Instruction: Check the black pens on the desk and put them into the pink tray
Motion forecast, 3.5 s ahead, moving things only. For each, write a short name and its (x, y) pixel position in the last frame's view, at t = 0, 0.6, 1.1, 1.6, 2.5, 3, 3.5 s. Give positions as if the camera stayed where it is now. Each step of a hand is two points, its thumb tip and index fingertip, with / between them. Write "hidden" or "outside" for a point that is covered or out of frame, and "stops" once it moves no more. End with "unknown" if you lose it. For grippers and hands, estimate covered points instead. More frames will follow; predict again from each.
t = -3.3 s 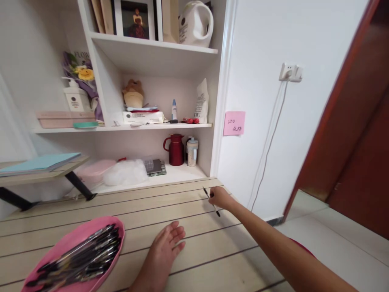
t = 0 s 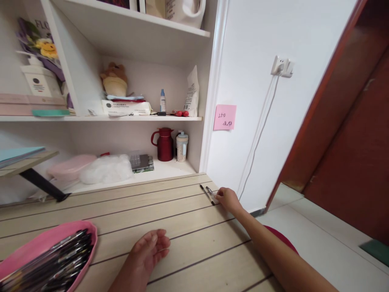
right hand: (218, 197)/(217, 198) (220, 199)/(215, 197) (219, 200)/(217, 198) (216, 198)/(216, 199) (212, 201)/(217, 207) stops

